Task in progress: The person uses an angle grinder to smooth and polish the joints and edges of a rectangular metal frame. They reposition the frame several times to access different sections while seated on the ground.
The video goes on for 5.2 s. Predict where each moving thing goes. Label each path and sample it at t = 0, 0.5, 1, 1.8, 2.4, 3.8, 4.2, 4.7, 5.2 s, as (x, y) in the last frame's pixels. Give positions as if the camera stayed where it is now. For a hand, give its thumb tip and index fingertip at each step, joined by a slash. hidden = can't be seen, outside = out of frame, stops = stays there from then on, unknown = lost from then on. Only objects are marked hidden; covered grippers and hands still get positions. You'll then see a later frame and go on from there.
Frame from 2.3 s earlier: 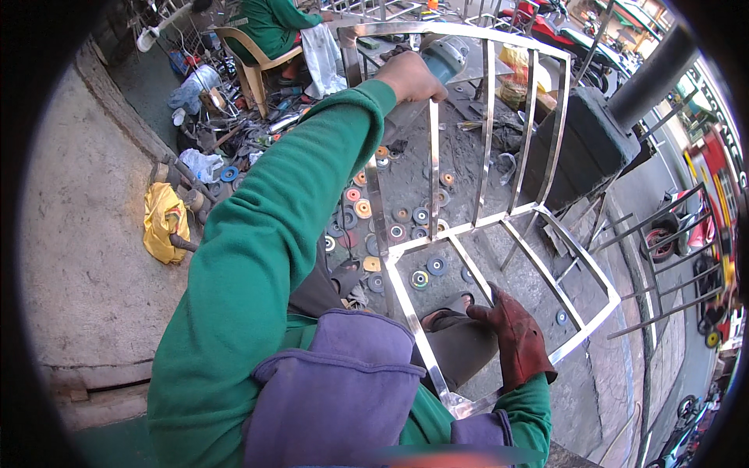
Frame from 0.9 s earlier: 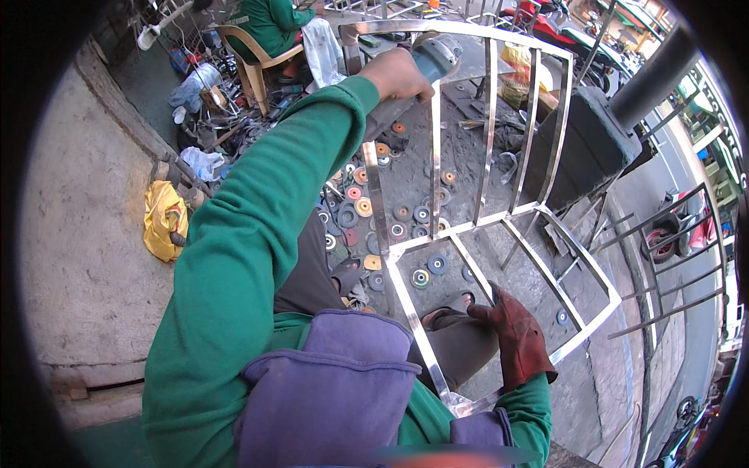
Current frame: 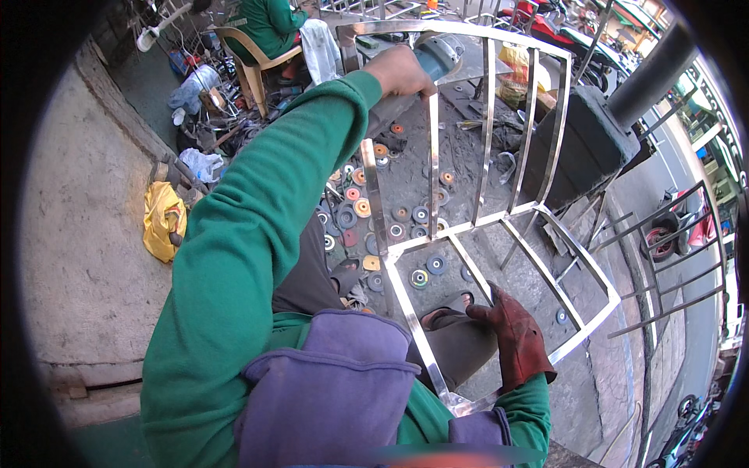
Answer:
teal angle grinder: (417, 76) (416, 76) (416, 77) (459, 102) (479, 157) (520, 253) (530, 198) (537, 143) (537, 133)
shiny steel chair frame: (470, 226) (471, 226) (471, 224) (471, 222) (476, 224) (524, 241) (504, 230) (495, 230) (491, 232)
left hand: (427, 100)/(406, 88) (424, 99)/(405, 88) (426, 100)/(402, 88) (463, 125)/(444, 111) (497, 176)/(493, 164) (516, 280)/(524, 268) (531, 233)/(535, 219) (548, 164)/(547, 163) (549, 148)/(549, 152)

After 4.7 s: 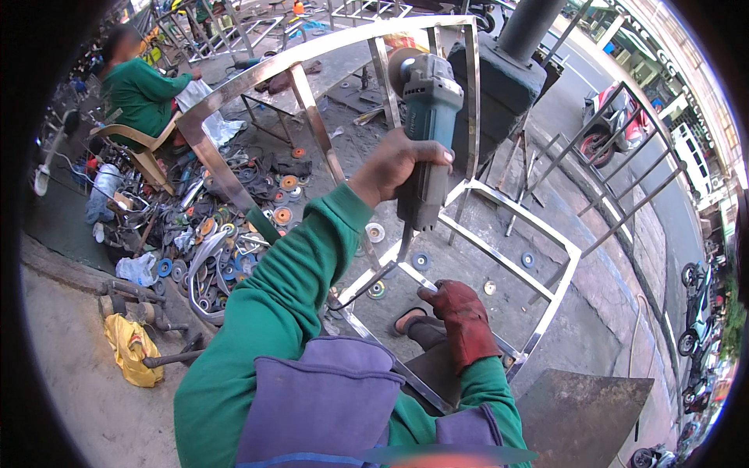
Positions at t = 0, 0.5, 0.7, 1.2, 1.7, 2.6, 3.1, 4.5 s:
teal angle grinder: (427, 138) (425, 125) (421, 119) (416, 115) (415, 113) (402, 114) stops
left hand: (447, 157)/(447, 153) (443, 137)/(445, 139) (435, 129)/(439, 136) (431, 120)/(435, 128) (433, 118)/(435, 124) (418, 119)/(421, 126) (415, 120)/(419, 127) (411, 121)/(416, 128)

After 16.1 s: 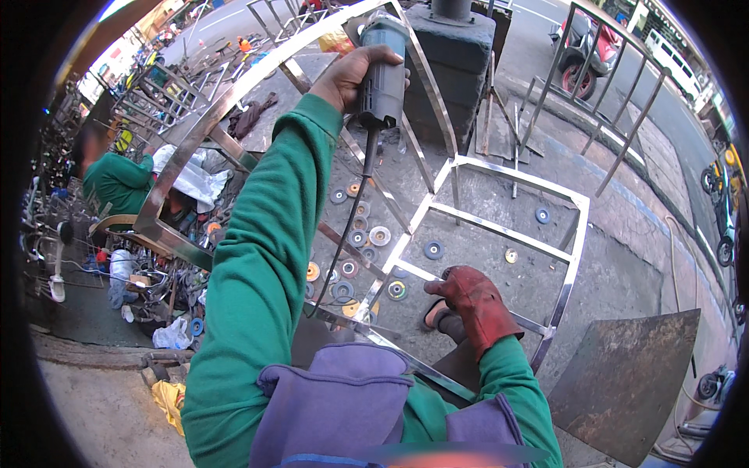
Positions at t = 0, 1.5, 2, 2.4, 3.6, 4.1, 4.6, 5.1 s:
teal angle grinder: (382, 68) (404, 231) (360, 242) (371, 240) (372, 254) (253, 278) (200, 299) (239, 281)
shiny steel chair frame: (410, 229) (393, 224) stops
left hand: (398, 60)/(403, 67) (419, 263)/(419, 244) (377, 273)/(387, 248) (376, 278)/(401, 239) (395, 273)/(389, 252) (289, 296)/(276, 276) (205, 297)/(209, 283) (232, 277)/(248, 272)
right hand: (429, 288)/(448, 286) (423, 267)/(432, 259) (393, 295)/(374, 288) (381, 320)/(360, 323) (390, 341)/(381, 323) (406, 303)/(399, 265) (463, 265)/(486, 240) (443, 290)/(467, 269)

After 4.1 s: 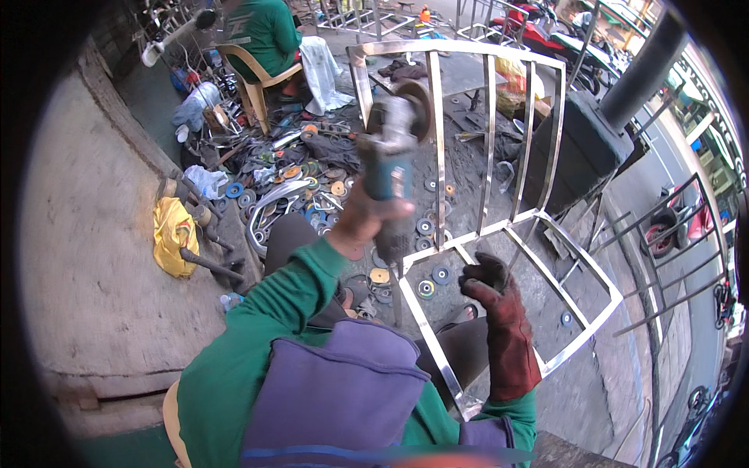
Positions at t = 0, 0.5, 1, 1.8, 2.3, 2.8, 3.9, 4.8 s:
teal angle grinder: (391, 173) (287, 162) (326, 178) (319, 180) (318, 181) (304, 177) (405, 204) (401, 208)
shiny steel chair frame: (475, 234) (474, 235) (475, 235) (489, 237) (467, 244) (479, 236) (464, 246) (496, 287)
left hand: (411, 207)/(407, 188) (294, 163)/(303, 158) (323, 171)/(338, 178) (319, 162)/(333, 169) (317, 172)/(331, 176) (310, 188)/(320, 160) (391, 222)/(398, 193) (385, 219)/(394, 195)
right hand: (471, 287)/(478, 258) (512, 297)/(535, 293) (486, 304)/(507, 304) (496, 294)/(512, 283) (493, 313)/(512, 308) (407, 283)/(415, 250) (533, 199)/(526, 197) (454, 299)/(446, 283)

